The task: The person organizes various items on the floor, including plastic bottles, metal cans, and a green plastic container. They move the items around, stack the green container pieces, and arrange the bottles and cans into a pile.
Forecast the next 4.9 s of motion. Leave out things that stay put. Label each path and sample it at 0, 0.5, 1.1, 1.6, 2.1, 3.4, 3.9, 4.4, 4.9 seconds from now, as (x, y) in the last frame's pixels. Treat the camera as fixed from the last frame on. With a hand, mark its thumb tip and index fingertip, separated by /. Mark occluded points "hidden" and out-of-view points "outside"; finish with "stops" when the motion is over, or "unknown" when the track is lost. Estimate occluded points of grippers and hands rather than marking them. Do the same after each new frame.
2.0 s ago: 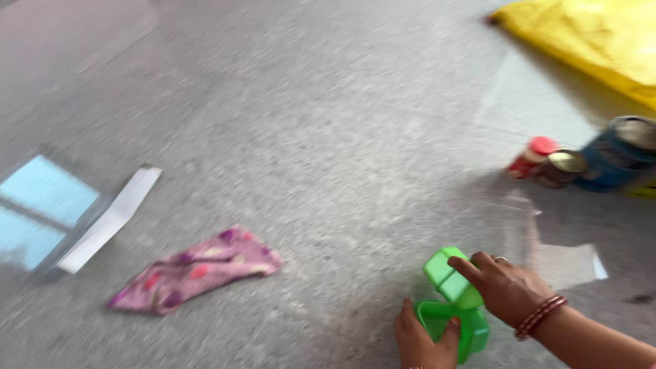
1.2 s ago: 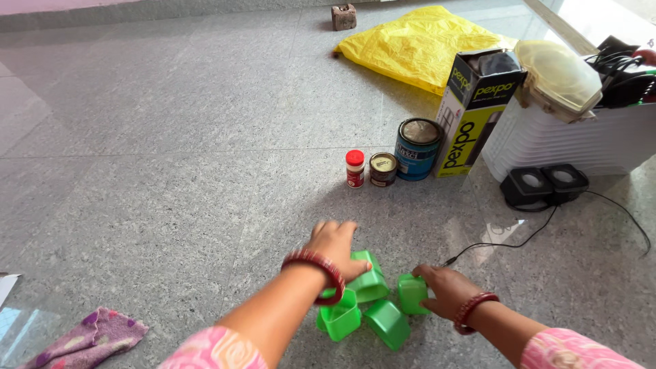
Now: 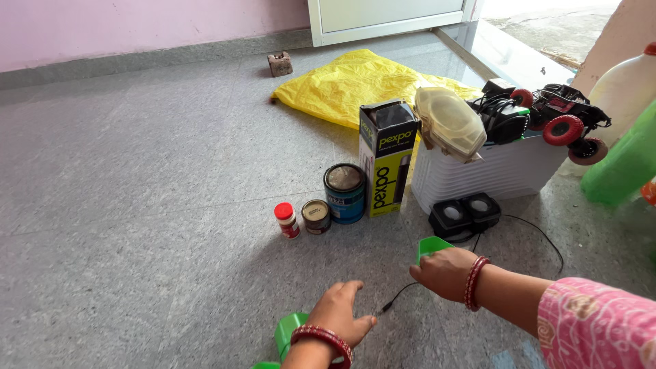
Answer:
green plastic container piece: (434, 250) (409, 221) stops
green plastic container piece: (310, 346) (310, 346) (310, 346) (314, 351) (348, 284) (434, 311) (532, 358) (529, 357) (526, 349)
green plastic container piece: (292, 332) (292, 332) (304, 319) (303, 336) (331, 291) (379, 312) (463, 333) (473, 357) (472, 348)
left hand: (373, 321)/(358, 285) (349, 328)/(332, 293) (303, 338)/(293, 311) outside/(288, 330) (345, 303)/(309, 279) (380, 343)/(372, 291) (446, 361)/(454, 307) (448, 368)/(471, 330) outside/(454, 324)
right hand: (435, 280)/(430, 273) (404, 250)/(403, 248) (384, 245)/(373, 234) (327, 351)/(292, 328) (349, 303)/(343, 269) (442, 302)/(429, 291) (540, 340)/(524, 336) (514, 344)/(503, 343) outside/(503, 319)

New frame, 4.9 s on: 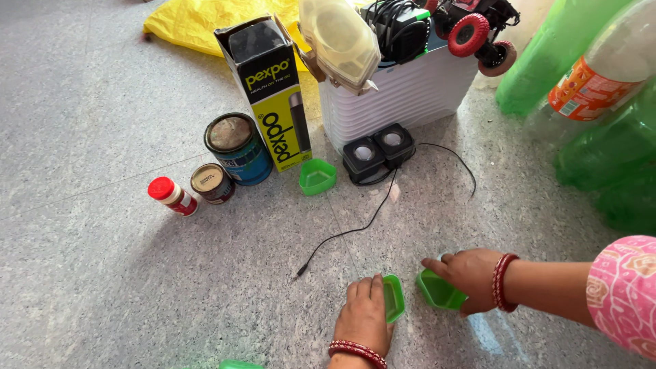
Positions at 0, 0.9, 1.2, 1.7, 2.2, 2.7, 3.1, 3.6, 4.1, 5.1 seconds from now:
green plastic container piece: (317, 177) (317, 177) (317, 177) (317, 173) (310, 194) (315, 213) (360, 214) (471, 229) (502, 308) (478, 344)
green plastic container piece: (441, 288) (426, 286) stops
green plastic container piece: hidden hidden hidden hidden (272, 365) (302, 291) (318, 250) (437, 250) (427, 289) (371, 359)
left hand: (389, 323)/(376, 273) (404, 333)/(378, 267) (393, 321)/(341, 248) outside/(250, 331) outside/(261, 357) (304, 284)/(286, 274) (307, 233)/(308, 234) (426, 230)/(432, 243) (406, 262)/(410, 253) (350, 354)/(337, 313)
right hand: (466, 318)/(423, 258) (452, 323)/(419, 267) (371, 246)/(377, 216) (333, 198)/(307, 178) (321, 217)/(312, 187) (342, 233)/(349, 223) (384, 242)/(397, 230) (497, 274)/(512, 261) (535, 341)/(550, 330) (495, 354)/(493, 339)

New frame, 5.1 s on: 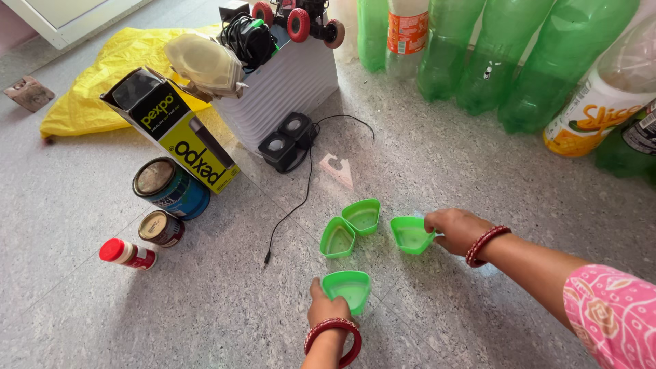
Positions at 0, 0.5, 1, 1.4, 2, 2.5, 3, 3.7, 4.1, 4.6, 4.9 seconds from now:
green plastic container piece: (412, 235) (412, 238) (406, 230) (400, 225) stops
green plastic container piece: (346, 291) (348, 284) (351, 281) (341, 277) (343, 274) (341, 273) stops
green plastic container piece: outside outside outside outside outside outside outside outside (260, 344) (313, 352) (316, 352)
green plastic container piece: outside outside outside outside outside outside outside (234, 364) (276, 359) (331, 351) (339, 357)
left hand: (335, 302)/(314, 280) (342, 288)/(325, 314) (370, 301)/(331, 270) (368, 287)/(321, 281) (368, 279)/(320, 276) (368, 279)/(318, 275) (307, 266)/(254, 265) outside/(201, 364) (273, 358)/(249, 324) (327, 349)/(299, 315) (342, 349)/(310, 318)
right hand: (437, 241)/(431, 232) (421, 263)/(423, 232) (418, 249)/(422, 231) (413, 241)/(420, 230) (412, 238)/(419, 228) (419, 228)/(415, 221) (386, 232)/(376, 209) (332, 287)/(316, 273) (335, 309)/(322, 294) outside/(319, 324) (350, 361)/(346, 340)

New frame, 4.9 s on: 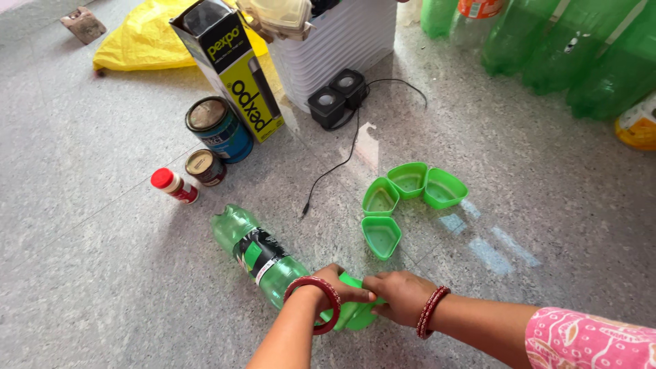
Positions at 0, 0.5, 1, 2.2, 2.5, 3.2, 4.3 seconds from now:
green plastic container piece: (380, 236) (380, 236) (380, 236) (380, 236) (380, 236) (382, 235) (391, 226)
green plastic container piece: (344, 300) (373, 289) (437, 259) (424, 255) stops
green plastic container piece: (364, 311) (415, 293) (460, 239) (454, 228) stops
left hand: (370, 302)/(337, 272) (392, 289)/(374, 258) (449, 290)/(419, 229) (435, 284)/(411, 220) (444, 284)/(409, 212) (372, 254)/(377, 241) (414, 255)/(389, 219)
right hand: (376, 314)/(374, 295) (442, 300)/(440, 288) (483, 243)/(480, 240) (457, 257)/(453, 211) (452, 254)/(452, 206) (457, 219)/(438, 204) (452, 218)/(440, 205)

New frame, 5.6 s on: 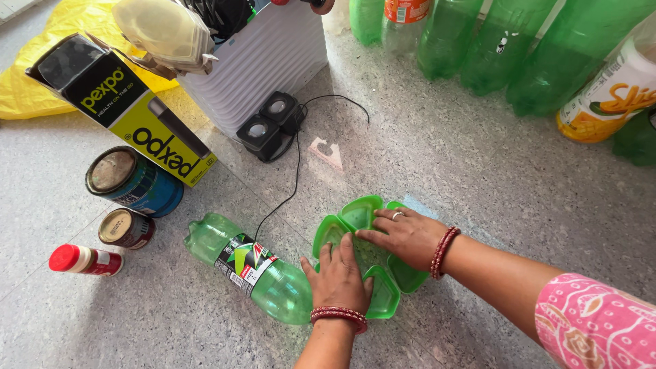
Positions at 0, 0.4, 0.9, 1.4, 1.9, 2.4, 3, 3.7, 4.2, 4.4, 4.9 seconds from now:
green plastic container piece: (397, 215) (411, 213) (414, 213) (407, 217) (411, 223) (410, 222) (412, 218) (416, 227) stops
green plastic container piece: (361, 213) (369, 210) (371, 218) (372, 221) (372, 221) (372, 221) (373, 217) (375, 223) stops
left hand: (372, 281)/(345, 234) (377, 278)/(352, 227) (376, 296)/(334, 231) (361, 310)/(336, 270) (358, 288)/(358, 282) (375, 296)/(359, 284) (363, 267)/(357, 254) (372, 287)/(358, 250) (306, 276)/(318, 250) (302, 326)/(319, 284) (315, 307)/(315, 298)
right hand: (388, 246)/(360, 231) (395, 245)/(365, 224) (395, 258)/(361, 226) (420, 255)/(392, 220) (426, 264)/(406, 252) (422, 261)/(402, 247) (397, 265)/(382, 233) (408, 271)/(386, 242) (406, 270)/(385, 244) (398, 271)/(376, 243) (388, 277)/(368, 249)

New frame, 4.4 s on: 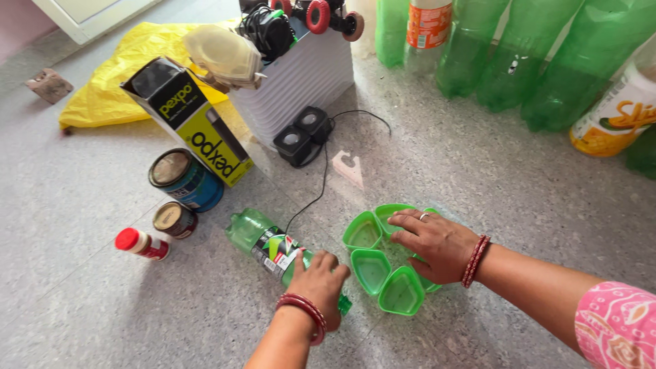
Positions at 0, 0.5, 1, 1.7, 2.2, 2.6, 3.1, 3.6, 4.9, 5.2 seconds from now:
green Mountain Dew bottle: (281, 256) (280, 254) (254, 219) (231, 265) (234, 253) (231, 255) (236, 260) stops
small jar with red cap: (142, 244) (142, 244) (142, 244) (142, 244) (153, 241) (161, 239) (133, 188) (380, 175) (399, 249) (402, 244)
left hand: (326, 311)/(342, 275) (337, 297)/(337, 289) (288, 234)/(293, 209) (308, 308)/(305, 272) (159, 235)/(141, 220) (162, 240)/(153, 233) (143, 186)/(112, 169) (387, 185)/(367, 133) (370, 270)/(374, 237) (366, 259)/(374, 236)
right hand: (415, 264)/(395, 237) (406, 268)/(388, 242) (400, 241)/(385, 215) (367, 269)/(351, 247) (291, 292)/(258, 262) (283, 293)/(252, 273) (305, 256)/(284, 235) (380, 193)/(361, 150) (403, 264)/(386, 235) (431, 221)/(413, 203)

